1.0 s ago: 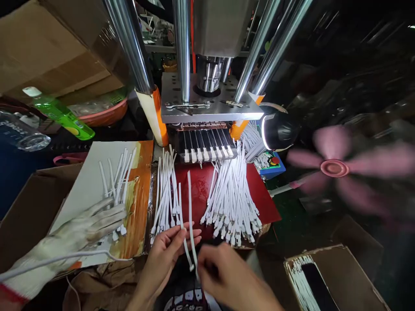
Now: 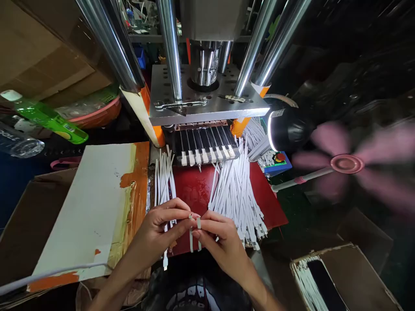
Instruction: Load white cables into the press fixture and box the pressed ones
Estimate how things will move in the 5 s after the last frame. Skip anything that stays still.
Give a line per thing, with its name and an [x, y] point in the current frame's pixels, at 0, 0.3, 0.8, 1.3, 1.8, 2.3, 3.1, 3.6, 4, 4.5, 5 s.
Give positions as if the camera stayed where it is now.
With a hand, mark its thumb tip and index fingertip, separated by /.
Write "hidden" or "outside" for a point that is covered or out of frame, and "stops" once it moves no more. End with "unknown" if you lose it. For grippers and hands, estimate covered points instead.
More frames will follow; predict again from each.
white cable: [191, 235] [187, 227] [185, 143] [180, 135] [177, 130] [184, 139] stops
white cable: [199, 233] [193, 229] [191, 145] stops
white cable: hidden hidden hidden hidden hidden hidden [197, 209] [204, 224] [192, 235] [185, 224] [201, 142]
white cable: hidden hidden hidden hidden hidden hidden hidden [208, 219] [202, 234] [194, 222] [209, 140]
left hand: [195, 218]/[200, 222] [187, 198]/[190, 204] [174, 134]/[175, 133] [186, 168]/[190, 154] [192, 157]/[190, 141] [172, 162]/[167, 166] [201, 217]/[206, 229] [203, 249]/[205, 250] [199, 217]/[205, 222] [193, 189]/[189, 197] [186, 134]/[185, 129]
right hand: [194, 229]/[189, 239] [185, 229]/[187, 237] [181, 144]/[193, 151] [181, 132]/[188, 139] [199, 145]/[190, 138] [205, 156]/[207, 157] [223, 213]/[225, 226] [198, 219]/[195, 227] [198, 227]/[193, 239] [187, 229]/[188, 235] [200, 151]/[208, 157]

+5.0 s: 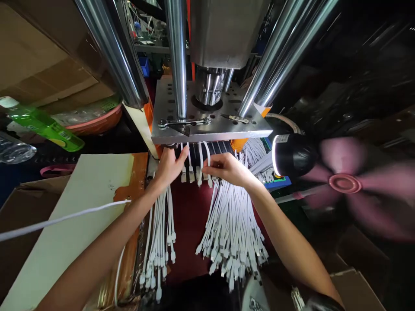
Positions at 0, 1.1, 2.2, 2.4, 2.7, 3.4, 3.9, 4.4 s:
white cable: [201, 162] [196, 150] [197, 160] stops
white cable: hidden hidden hidden [183, 267] [192, 242] [198, 258] [188, 245] [215, 161]
white cable: hidden hidden hidden [207, 230] [203, 246] [212, 258] [196, 244] [221, 161]
left hand: [185, 151]/[185, 146] [206, 179]/[203, 160] [156, 218]/[151, 227] [179, 242]/[174, 260] [197, 280]/[193, 296] [205, 238]/[210, 243] [197, 202]/[194, 207] [202, 150]/[200, 145]
right hand: [199, 171]/[207, 177] [211, 163]/[201, 157] [235, 228]/[234, 241] [210, 256]/[210, 270] [202, 267]/[199, 266] [204, 255]/[195, 253] [189, 259]/[192, 271] [215, 158]/[225, 166]

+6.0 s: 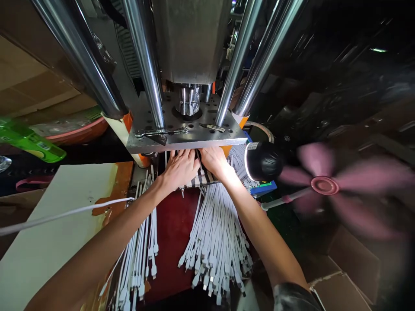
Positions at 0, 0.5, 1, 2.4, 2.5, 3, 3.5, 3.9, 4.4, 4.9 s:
white cable: hidden hidden hidden [183, 266] [183, 258] [179, 271] [168, 250] [209, 165] [204, 159] [203, 156]
white cable: hidden hidden hidden [187, 268] [187, 262] [189, 272] [173, 251] [213, 164] stops
left hand: [197, 160]/[196, 152] [191, 157]/[191, 158] [138, 231]/[132, 243] outside [181, 288]/[186, 264] [188, 264]/[192, 265] [182, 195]/[178, 203] [194, 152]/[191, 154] [210, 184]/[211, 172] [216, 174]/[212, 159]
right hand: [200, 146]/[197, 144] [207, 159]/[199, 150] [214, 227]/[220, 234] [187, 266]/[185, 279] [184, 272]/[181, 285] [185, 279]/[179, 276] [167, 293]/[176, 304] [205, 163]/[214, 167] [206, 151]/[206, 153] [219, 163]/[211, 157]

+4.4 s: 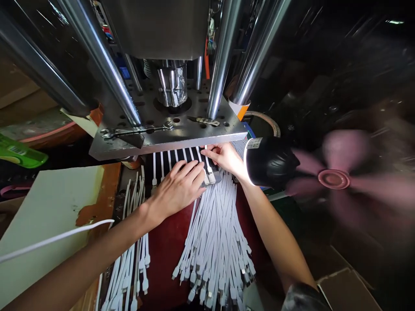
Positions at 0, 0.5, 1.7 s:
left hand: [204, 186]/[205, 172] [211, 175]/[206, 157] [150, 305]/[148, 305]
right hand: [199, 148]/[200, 150] [215, 161]/[206, 155] [242, 271]/[242, 270]

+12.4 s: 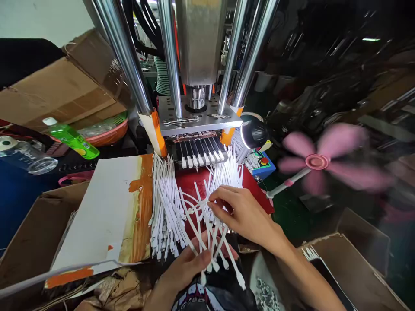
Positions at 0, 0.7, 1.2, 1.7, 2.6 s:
bunch of white cables: [206, 238] [230, 250] [177, 253] [105, 201] [114, 204]
left hand: [207, 249]/[225, 232] [234, 260]/[239, 285] [180, 283]/[185, 301] [110, 217]/[107, 210] [182, 250]/[189, 264]
right hand: [212, 203]/[210, 207] [312, 214]/[311, 220] [185, 238]/[176, 241] [143, 199]/[150, 200] [199, 217]/[207, 219]

